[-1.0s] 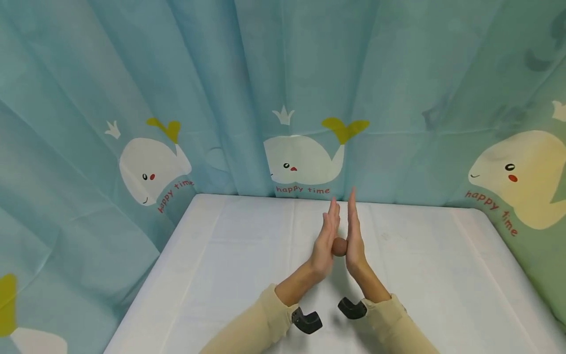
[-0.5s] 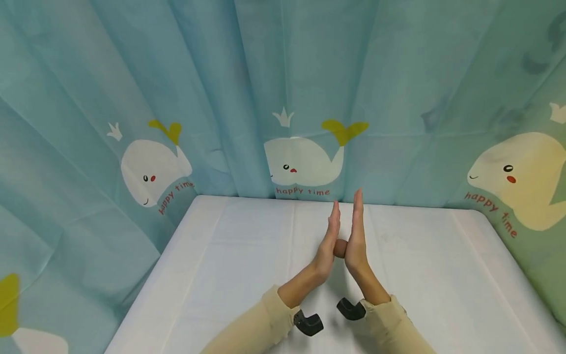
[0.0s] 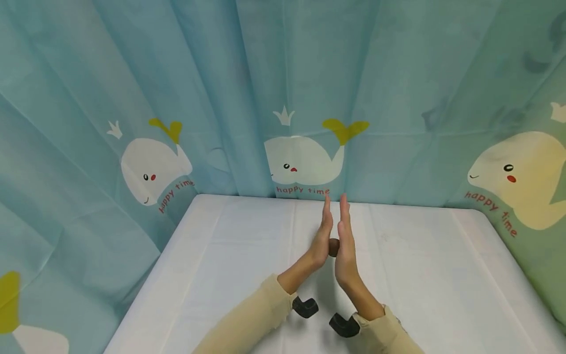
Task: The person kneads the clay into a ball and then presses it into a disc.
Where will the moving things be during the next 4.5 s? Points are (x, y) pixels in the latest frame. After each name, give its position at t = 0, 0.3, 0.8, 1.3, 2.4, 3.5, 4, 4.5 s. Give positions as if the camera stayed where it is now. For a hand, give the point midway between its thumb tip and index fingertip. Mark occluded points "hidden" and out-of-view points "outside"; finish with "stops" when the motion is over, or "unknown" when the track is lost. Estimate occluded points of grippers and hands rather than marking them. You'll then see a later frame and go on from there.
right hand: (344, 208) (350, 205) (355, 197) (344, 204) (340, 217) (352, 211) stops

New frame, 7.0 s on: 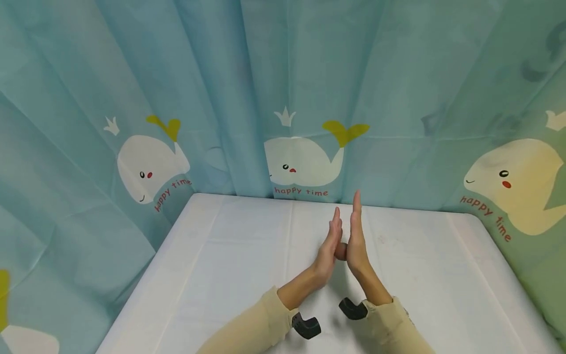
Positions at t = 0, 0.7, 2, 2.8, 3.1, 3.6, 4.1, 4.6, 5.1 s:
left hand: (335, 213) (331, 209) (329, 202) (332, 209) (332, 209) (331, 211) (331, 211) (325, 211) (320, 206)
right hand: (355, 205) (350, 204) (348, 209) (347, 216) (350, 211) (351, 208) (348, 209) (342, 212) (351, 206)

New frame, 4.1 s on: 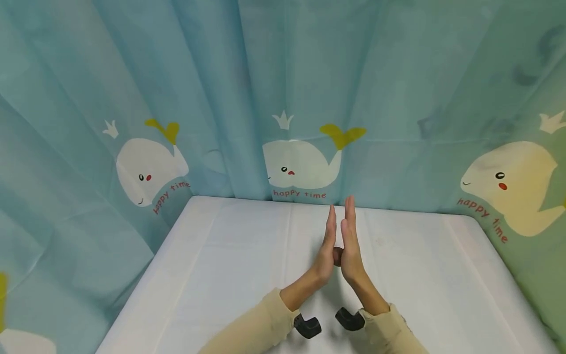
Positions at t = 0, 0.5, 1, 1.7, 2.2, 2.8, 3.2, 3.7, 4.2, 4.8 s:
left hand: (329, 213) (323, 213) (318, 208) (319, 218) (308, 222) (295, 222) (289, 220) (293, 222) (295, 225) unknown
right hand: (345, 211) (340, 214) (348, 207) (351, 215) (370, 219) stops

